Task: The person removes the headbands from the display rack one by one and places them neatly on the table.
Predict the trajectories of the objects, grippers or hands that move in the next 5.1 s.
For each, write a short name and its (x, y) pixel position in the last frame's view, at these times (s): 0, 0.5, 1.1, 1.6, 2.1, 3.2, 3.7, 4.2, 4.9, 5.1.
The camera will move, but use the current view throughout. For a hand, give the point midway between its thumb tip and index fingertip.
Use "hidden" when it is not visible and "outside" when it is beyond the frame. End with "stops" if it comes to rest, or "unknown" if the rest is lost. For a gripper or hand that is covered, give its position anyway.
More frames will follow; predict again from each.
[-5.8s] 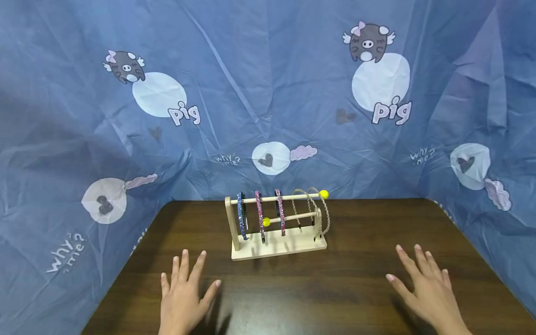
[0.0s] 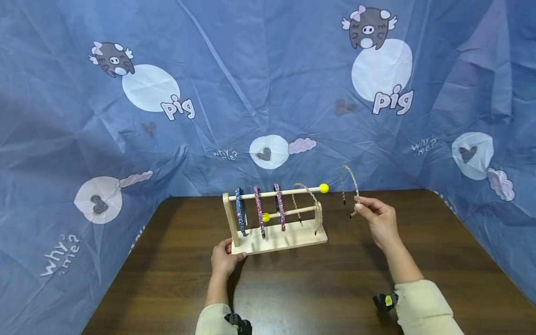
thin gold beaded headband: (352, 187) (345, 197) (343, 204) (339, 209) stops
right hand: (349, 200) (342, 208) (335, 215) (331, 218) (328, 220) (327, 208) (321, 208) (316, 206) stops

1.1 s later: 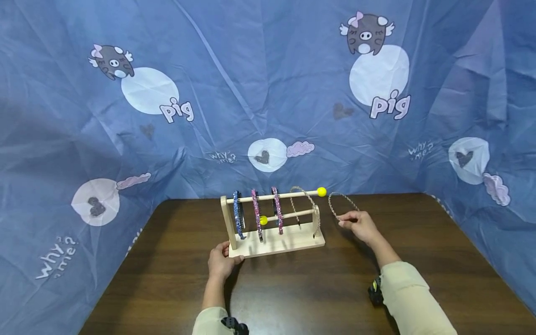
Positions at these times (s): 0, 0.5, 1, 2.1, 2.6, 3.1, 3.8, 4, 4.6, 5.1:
thin gold beaded headband: (303, 203) (303, 203) (303, 203) (303, 203) (303, 203) (305, 203) (305, 200) (306, 197) (310, 189) (317, 180)
right hand: (333, 218) (328, 221) (325, 223) (325, 211) (319, 211) (314, 209) (312, 211) (312, 208) (314, 204) (321, 198)

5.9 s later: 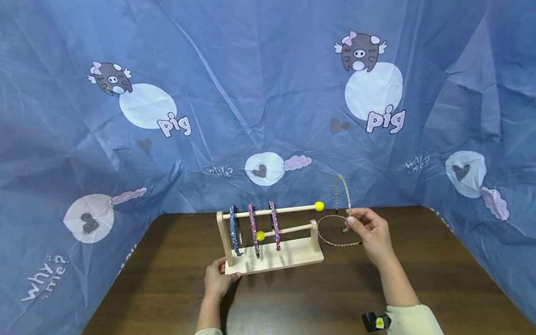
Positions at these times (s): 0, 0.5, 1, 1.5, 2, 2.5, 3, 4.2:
thin gold beaded headband: (343, 196) (376, 209) (400, 219) (410, 227) (406, 233) (404, 235) (396, 235) (396, 237)
right hand: (342, 214) (361, 220) (377, 229) (385, 233) (380, 237) (378, 238) (373, 237) (336, 229)

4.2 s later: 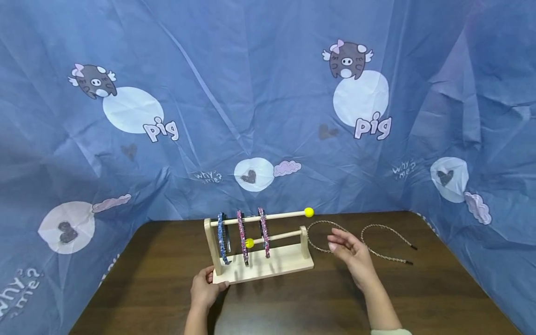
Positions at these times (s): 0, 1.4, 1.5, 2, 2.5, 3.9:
light pink glitter headband: (264, 230) (264, 230) (264, 230) (264, 230) (266, 223) (294, 203)
right hand: (326, 235) (272, 234) (269, 234) (262, 241) (266, 236) (293, 214)

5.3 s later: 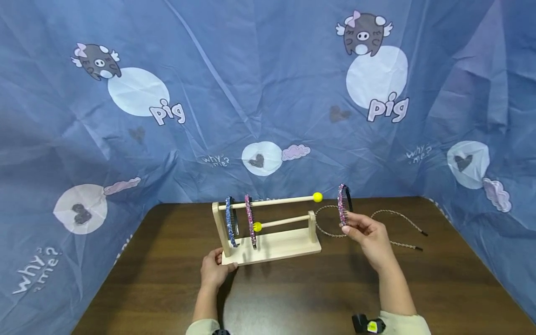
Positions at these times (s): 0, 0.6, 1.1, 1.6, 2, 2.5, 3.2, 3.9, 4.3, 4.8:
light pink glitter headband: (344, 207) (347, 236) (344, 251) (345, 258) stops
bright pink glitter headband: (250, 219) (250, 219) (250, 219) (250, 219) (250, 219) (250, 219) (250, 219) (250, 219) (253, 221) (259, 203)
right hand: (336, 219) (337, 248) (332, 263) (330, 268) (328, 265) (321, 249) (275, 238) (255, 228) (253, 230) (260, 221)

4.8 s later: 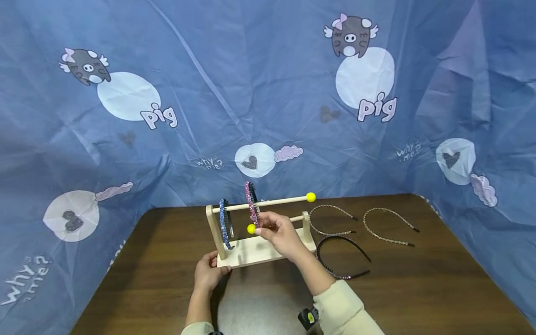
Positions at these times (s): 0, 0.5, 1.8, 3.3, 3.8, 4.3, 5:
bright pink glitter headband: (253, 205) (267, 198) (325, 184) (362, 223) (380, 233) (390, 247) (400, 269)
right hand: (253, 222) (266, 215) (317, 206) (351, 241) (367, 249) (378, 259) (391, 284)

